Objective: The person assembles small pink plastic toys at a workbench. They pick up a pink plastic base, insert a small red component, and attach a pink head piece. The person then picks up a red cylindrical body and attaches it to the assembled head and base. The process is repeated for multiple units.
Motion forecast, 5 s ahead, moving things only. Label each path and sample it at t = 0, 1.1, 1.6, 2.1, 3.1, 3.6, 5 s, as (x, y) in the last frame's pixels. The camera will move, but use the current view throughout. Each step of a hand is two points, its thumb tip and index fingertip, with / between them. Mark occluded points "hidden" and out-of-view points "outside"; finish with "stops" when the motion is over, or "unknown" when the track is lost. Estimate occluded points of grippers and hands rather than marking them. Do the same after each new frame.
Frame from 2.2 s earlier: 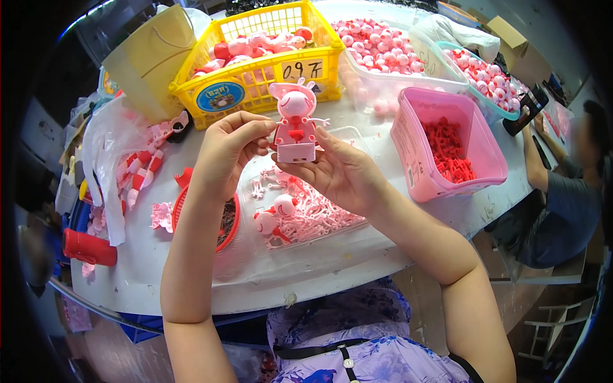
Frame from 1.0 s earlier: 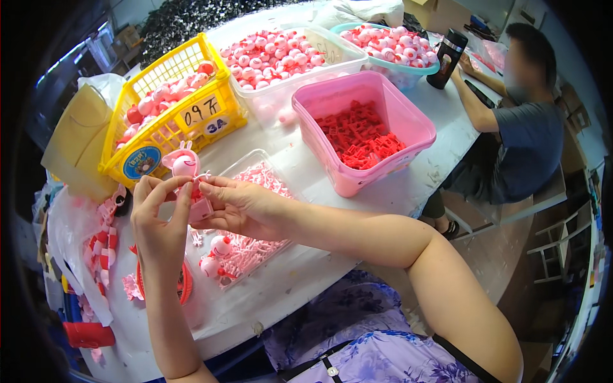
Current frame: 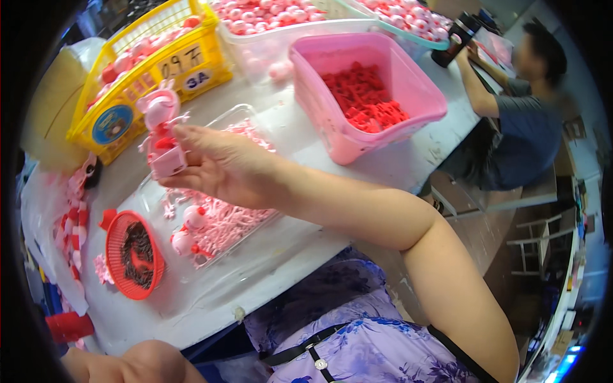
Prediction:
partly assembled pink pig toy: (164, 132) (164, 133) (160, 135) (154, 137) (149, 149) (151, 147) (182, 91)
right hand: (183, 119)/(162, 134) (187, 117)/(159, 134) (180, 123)/(157, 134) (173, 130)/(152, 139) (177, 147)/(153, 150) (177, 141)/(153, 149) (217, 72)/(184, 94)

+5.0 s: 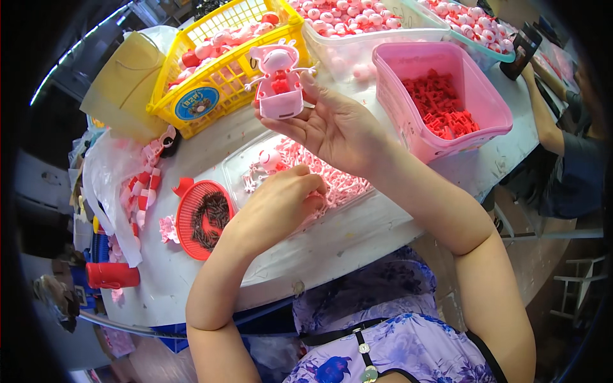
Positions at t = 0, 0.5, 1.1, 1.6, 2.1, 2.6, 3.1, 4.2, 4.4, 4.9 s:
partly assembled pink pig toy: (279, 82) (275, 88) (274, 90) (262, 103) (261, 109) stops
left hand: (319, 201)/(322, 189) (308, 193)/(312, 184) (304, 188)/(304, 176) (202, 208)/(202, 203) (208, 225)/(207, 219) (211, 226)/(209, 221) (203, 221)/(203, 210) (195, 215)/(194, 210) (196, 214)/(196, 211) (194, 213)/(196, 205)
right hand: (312, 70)/(279, 85) (307, 75)/(275, 93) (304, 79)/(272, 96) (294, 88)/(260, 104) (291, 94)/(261, 114) (290, 95)/(260, 115) stops

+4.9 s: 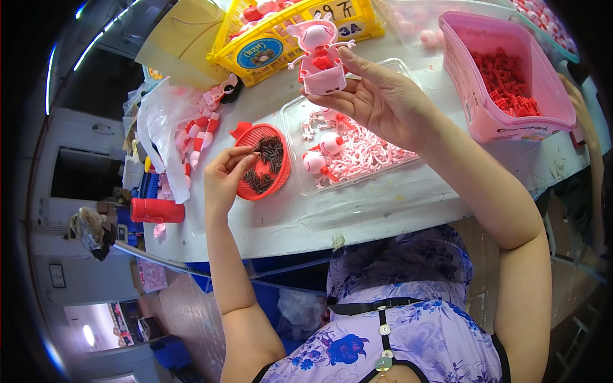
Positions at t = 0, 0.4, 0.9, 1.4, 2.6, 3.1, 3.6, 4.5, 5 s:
partly assembled pink pig toy: (321, 58) (321, 58) (321, 58) (321, 58) (332, 86) (336, 101) (329, 102) (364, 183) (353, 172)
small dark metal pin: (258, 153) (252, 150) (250, 150) (257, 151) (267, 48) (256, 43) (266, 48) (232, 42) (259, 42)
left hand: (247, 155)/(251, 148) (244, 151)/(247, 154) (244, 151)/(244, 157) (247, 155)/(250, 147) (263, 55)/(260, 37) (252, 51)/(252, 38) (260, 56)/(261, 43) (227, 50)/(227, 39) (253, 53)/(253, 38)

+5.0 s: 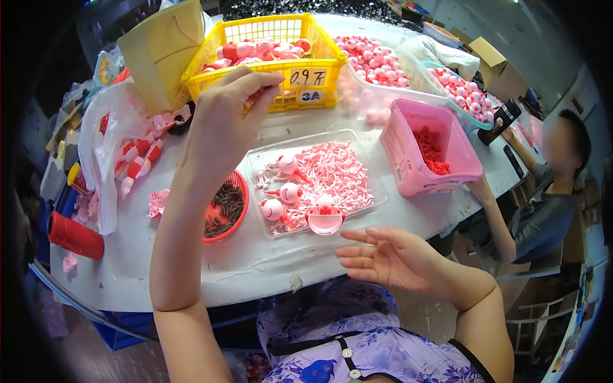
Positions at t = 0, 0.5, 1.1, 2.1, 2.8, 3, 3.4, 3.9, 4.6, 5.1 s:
small dark metal pin: (282, 84) (321, 121) (320, 142) (312, 142) (325, 141) (322, 131) hidden hidden hidden hidden
left hand: (273, 91)/(277, 77) (318, 128)/(316, 120) (316, 147)/(314, 140) (194, 154)/(198, 126) (319, 144)/(321, 132) (312, 132)/(308, 126) (294, 126)/(297, 121) (308, 133)/(301, 126) (308, 140)/(305, 133) (307, 142)/(303, 136)
right hand: (369, 229)/(343, 237) (331, 122)/(317, 121) (327, 142)/(324, 140) (319, 143)/(313, 141) (329, 138)/(313, 143) (329, 132)/(314, 131) (355, 256)/(345, 262) (356, 207)/(312, 235) (345, 210)/(307, 225) (349, 217)/(330, 222)

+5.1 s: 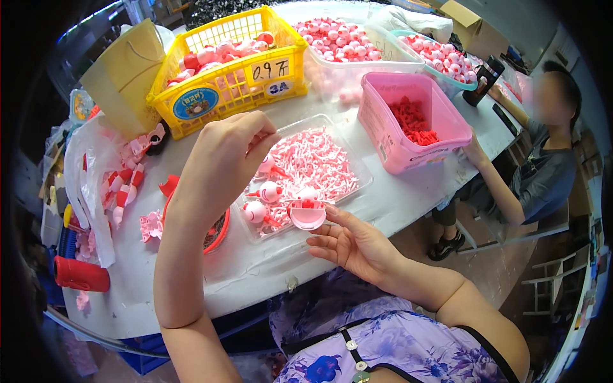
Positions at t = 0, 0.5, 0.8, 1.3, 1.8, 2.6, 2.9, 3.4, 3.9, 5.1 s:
partly assembled pink pig toy: (307, 210) (307, 202) (314, 197) (311, 189) (299, 157) (290, 151) (301, 152) (316, 165) (322, 168) (318, 170)
left hand: (272, 139)/(267, 134) (291, 242)/(290, 237) (299, 243)/(299, 236) (307, 255)/(313, 241) (299, 222)/(303, 211) (294, 208)/(293, 204) (295, 210)/(293, 206) (290, 184)/(298, 171) (287, 145)/(289, 134) (290, 136)/(291, 123)
right hand: (332, 207)/(315, 215) (335, 213)/(316, 219) (335, 209)/(315, 216) (343, 204)/(327, 210) (327, 172)/(312, 177) (310, 163)/(283, 157) (313, 166)/(292, 160) (332, 175)/(310, 164) (342, 178)/(312, 169) (341, 173)/(302, 175)

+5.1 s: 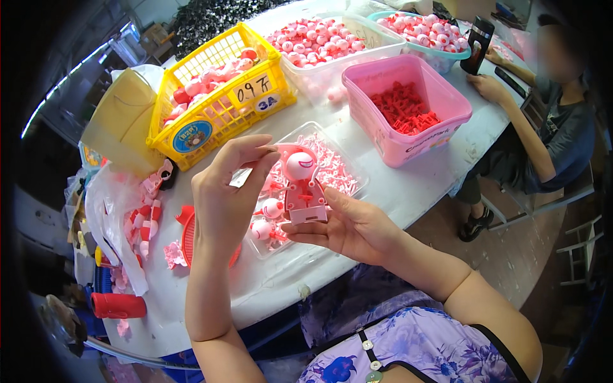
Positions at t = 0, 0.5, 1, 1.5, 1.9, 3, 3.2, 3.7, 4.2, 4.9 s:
partly assembled pink pig toy: (303, 186) (305, 180) (306, 179) (306, 178) (307, 177) (320, 179) (332, 182) (339, 192) (331, 206) (319, 214)
small dark metal pin: (278, 148) (313, 175) (294, 177) (311, 188) hidden hidden hidden hidden hidden hidden
pink and red toy shell half: (174, 254) (174, 254) (174, 254) (174, 254) (174, 254) (174, 254) (174, 254) (173, 250) (180, 275) (201, 291)
left hand: (269, 158)/(268, 145) (294, 187)/(309, 175) (280, 182)/(278, 169) (297, 194)/(303, 182) (294, 196)/(301, 186) (51, 260)/(40, 231) (110, 216)/(111, 207) (176, 257)/(167, 243) (175, 282)/(159, 274) (198, 293)/(174, 280)
right hand: (329, 183)/(293, 190) (327, 180)/(298, 181) (331, 176)/(295, 184) (332, 177)/(295, 188) (334, 177)/(297, 186) (350, 179)/(313, 182) (359, 183)/(328, 185) (364, 190)/(332, 195) (354, 209)/(331, 208) (339, 223)/(308, 213)

